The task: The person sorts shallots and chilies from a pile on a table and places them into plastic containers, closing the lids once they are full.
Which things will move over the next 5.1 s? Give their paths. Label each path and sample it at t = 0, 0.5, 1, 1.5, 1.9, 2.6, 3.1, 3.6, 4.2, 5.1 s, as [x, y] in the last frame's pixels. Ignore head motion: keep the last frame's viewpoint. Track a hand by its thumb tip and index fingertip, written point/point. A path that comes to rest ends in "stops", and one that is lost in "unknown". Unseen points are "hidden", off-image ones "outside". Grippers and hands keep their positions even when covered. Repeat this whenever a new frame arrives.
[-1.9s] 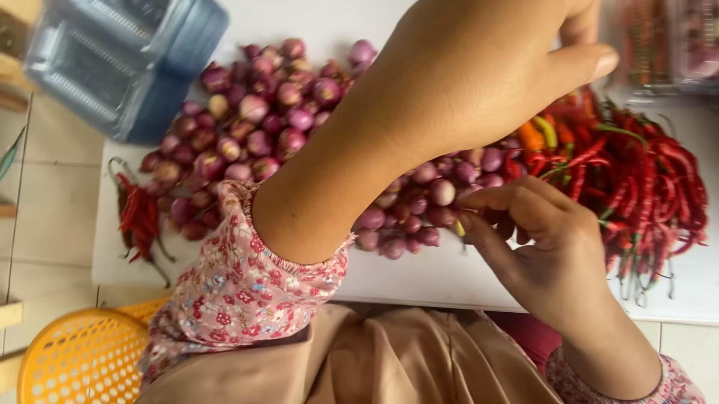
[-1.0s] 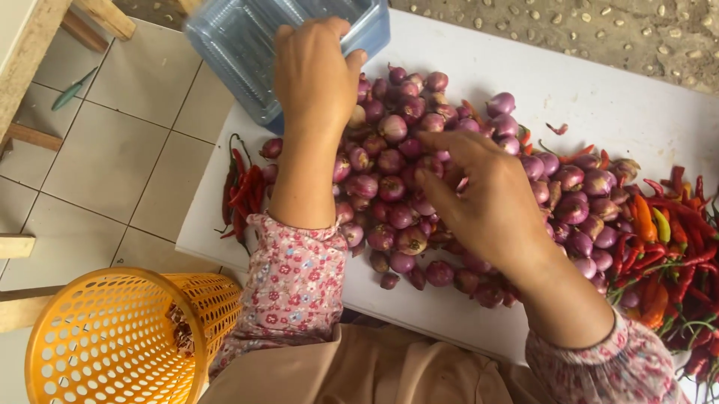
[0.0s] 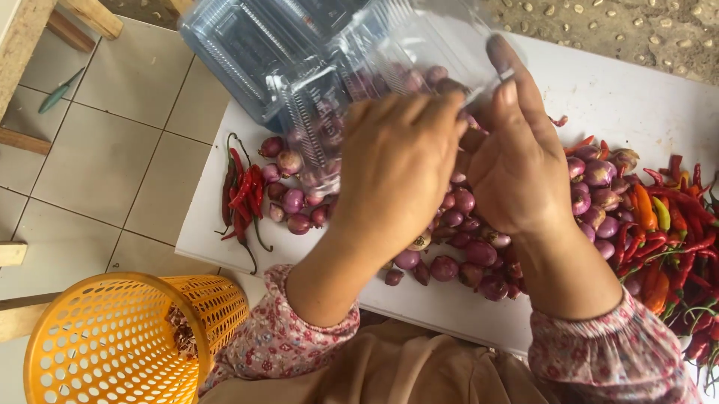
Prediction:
clear plastic clamshell container: [388, 84] [434, 126] [429, 125] [376, 60] [292, 21] [336, 31] [526, 153] [548, 300] [550, 362] [572, 361]
left hand: [462, 121]/[455, 99] [505, 188]/[507, 151] [479, 175]/[491, 170] [456, 126]/[441, 102] [350, 84]/[344, 68] [385, 74]/[395, 69] [629, 323]/[612, 261] [491, 281]/[490, 230] [471, 342]/[461, 258] [489, 353]/[489, 286]
right hand: [506, 93]/[493, 40] [518, 170]/[523, 113] [507, 179]/[520, 111] [449, 87]/[448, 54] [373, 6]/outside [423, 2]/outside [677, 157]/[699, 122] [649, 311]/[642, 290] [631, 336]/[677, 325] [676, 388]/[685, 308]

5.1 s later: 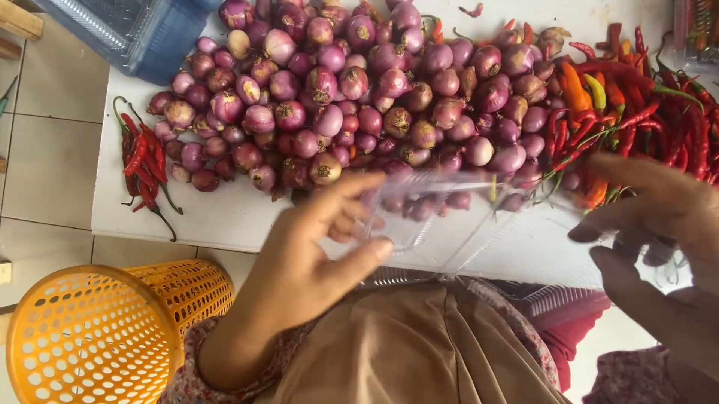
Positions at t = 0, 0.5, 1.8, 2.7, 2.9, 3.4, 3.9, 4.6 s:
clear plastic clamshell container: [472, 241] [449, 244] [463, 208] [467, 214] stops
pale pink shallot: hidden hidden hidden [371, 195] [367, 196] [411, 236] [422, 246] [422, 246]
pink shallot: hidden hidden hidden hidden hidden [381, 191] [381, 191] [358, 200]
left hand: [386, 251]/[381, 182] [390, 249]/[411, 188] [391, 231]/[380, 194] [366, 220]/[372, 183] [361, 220]/[366, 184] [408, 241]/[402, 243] [363, 222]/[361, 204] [349, 229]/[348, 214]
right hand: [602, 255]/[604, 166] [530, 174]/[507, 137] [533, 226]/[532, 218] [541, 225]/[531, 220] [538, 224]/[529, 217] [535, 224]/[522, 219] stops

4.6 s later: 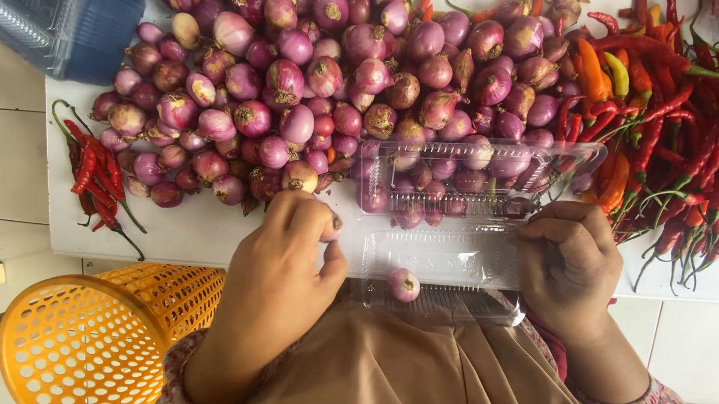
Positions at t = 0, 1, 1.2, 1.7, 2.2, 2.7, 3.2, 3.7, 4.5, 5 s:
clear plastic clamshell container: [455, 227] [456, 229] [457, 225] [460, 228] [456, 228] [449, 230] [435, 215] [435, 215] [435, 219] [420, 218]
pink shallot: [333, 224] [364, 261] stops
purple shallot: [374, 199] [374, 199] [374, 199] [366, 203] [380, 267] [462, 290] stops
small pink-purple shallot: [228, 189] [228, 189] [228, 189] [228, 189] [228, 189] [228, 189] [228, 189] [201, 219] [402, 266] [393, 266]
left hand: [327, 251]/[323, 237] [358, 224]/[349, 122] [363, 226]/[361, 128] [361, 228]/[358, 139] [380, 291]/[381, 205] [359, 230]/[342, 220] [341, 217]/[341, 210] [223, 234]/[196, 201] [282, 233]/[279, 219] [309, 227]/[294, 207]
right hand: [535, 228]/[527, 231] [533, 228]/[528, 233] [536, 229]/[528, 234] [537, 231]/[529, 234] [534, 230]/[525, 237] [524, 230]/[519, 238] [570, 185]/[576, 188] [546, 203]/[554, 205] [432, 284]/[415, 259] [413, 285]/[390, 259]

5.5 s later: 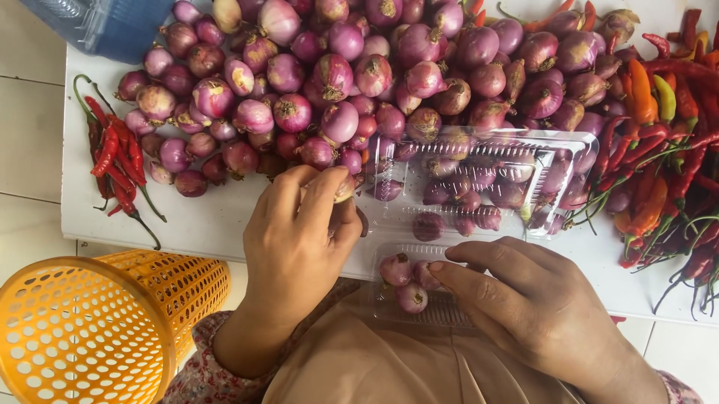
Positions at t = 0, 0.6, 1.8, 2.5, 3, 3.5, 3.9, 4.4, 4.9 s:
clear plastic clamshell container: [466, 228] [467, 227] [473, 246] [472, 246] [468, 240] [464, 238] [465, 237] [466, 238] [477, 241]
pink and tan shallot: [342, 187] [358, 207] [494, 321] stops
large mauve shallot: hidden hidden hidden hidden [561, 182] [561, 182] [563, 182] [615, 240] [542, 288]
left hand: [340, 200]/[341, 174] [354, 231]/[343, 228] [457, 295]/[441, 282] [470, 329]/[450, 263] [477, 314]/[457, 264] [453, 287]/[444, 257] [453, 284]/[439, 256] [458, 283]/[451, 252] [473, 297]/[456, 252]
right hand: [455, 289]/[439, 266] [431, 264]/[423, 237] [596, 182]/[607, 152] [594, 103]/[600, 64] [517, 285]/[502, 261] [555, 211]/[576, 165] [541, 211]/[578, 171] [596, 263]/[611, 219] [529, 292]/[526, 265]

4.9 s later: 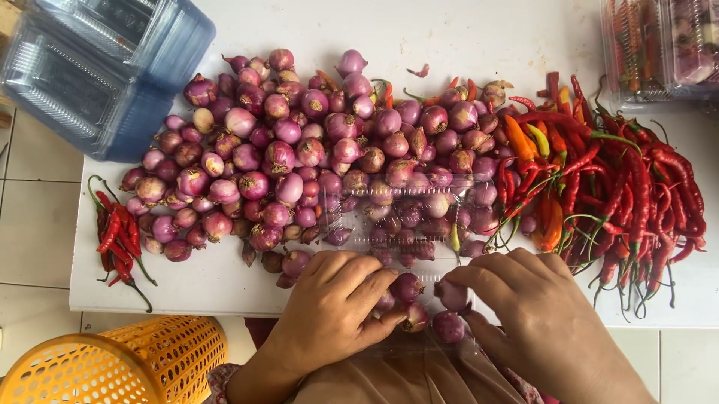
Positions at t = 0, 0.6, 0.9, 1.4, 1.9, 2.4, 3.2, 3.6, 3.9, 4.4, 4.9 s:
clear plastic clamshell container: [404, 264] [403, 263] [401, 263] [397, 266] [382, 264] [378, 263] [390, 265] [391, 260] stops
large mauve shallot: [452, 294] [435, 289] [433, 289] [421, 291] stops
pale pink shallot: hidden hidden hidden hidden hidden hidden hidden [394, 290] [379, 279] [377, 328] [381, 322]
left hand: [409, 312]/[392, 276] [415, 351]/[393, 280] [411, 333]/[393, 281] [407, 342]/[384, 286] [391, 339]/[371, 286] [389, 331]/[366, 288] [400, 345]/[377, 275] [389, 336]/[374, 282] [376, 312]/[364, 302] [359, 298]/[367, 281] [372, 330]/[366, 297]
right hand: [465, 306]/[456, 282] [457, 311]/[430, 286] [455, 309]/[429, 293] [496, 228]/[493, 209] [462, 227]/[467, 192] [456, 223]/[465, 112] [641, 244]/[610, 251] [395, 311]/[384, 285] [383, 298]/[377, 276] [375, 341]/[367, 332] [382, 325]/[375, 317]

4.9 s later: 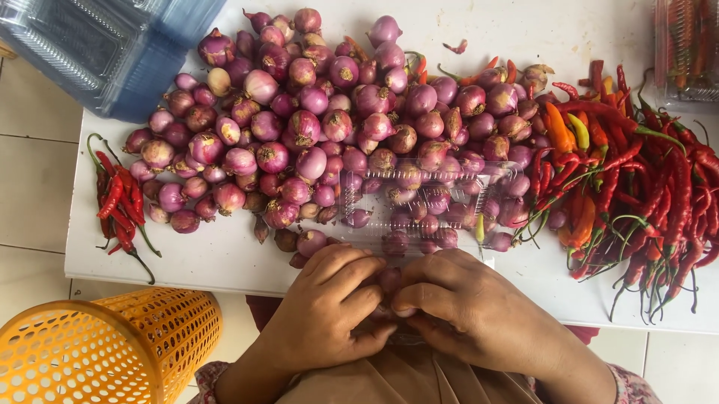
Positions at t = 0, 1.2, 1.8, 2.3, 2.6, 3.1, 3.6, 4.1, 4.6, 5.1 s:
clear plastic clamshell container: [416, 245] [415, 243] [414, 245] [415, 248] [417, 245] [417, 244] [417, 241] [480, 232] [538, 296] [537, 283]
pale pink shallot: [381, 310] [381, 310] [381, 310] [381, 310] [381, 310] [381, 310] [383, 317] [456, 329] [568, 328] [581, 301]
pink shallot: hidden hidden hidden [364, 273] [364, 273] [364, 273] [363, 284] [399, 271] [461, 264] [465, 242]
purple shallot: [460, 316] [460, 316] [460, 316] [460, 316] [460, 316] [460, 316] [476, 312] [547, 328] [619, 328] [621, 323]
small pink-purple shallot: [400, 291] [400, 291] [400, 291] [400, 291] [400, 291] [400, 291] [412, 279] [499, 280] [608, 280] [630, 261]
pink and tan shallot: [426, 308] [426, 308] [426, 308] [426, 308] [426, 308] [426, 308] [444, 305] [517, 317] [604, 321] [609, 310]
dark purple shallot: [426, 277] [426, 277] [426, 277] [426, 277] [426, 277] [426, 277] [442, 272] [523, 273] [612, 275] [625, 261]
large mauve shallot: [456, 283] [456, 283] [456, 283] [456, 283] [456, 283] [456, 283] [474, 277] [554, 284] [630, 281] [643, 268]
pale pink shallot: [404, 312] [398, 325] [391, 304] [397, 305] [397, 305] [397, 305] [406, 311] [451, 315] [520, 315] [516, 296]
left hand: [394, 319]/[387, 285] [368, 306]/[386, 277] [366, 308]/[388, 279] [356, 277]/[356, 268] [343, 275]/[345, 262] [344, 283]/[342, 267] [342, 287]/[337, 282] [374, 271]/[336, 194] [441, 289]/[461, 232] [461, 280]/[451, 178]
right hand: [406, 315]/[400, 307] [398, 332]/[392, 325] [392, 318]/[398, 317] [497, 286]/[489, 266] [490, 306]/[489, 292] [484, 303]/[483, 298] [505, 300]/[501, 291] [573, 308]/[586, 274] [648, 297]/[650, 227] [663, 296]/[666, 259]

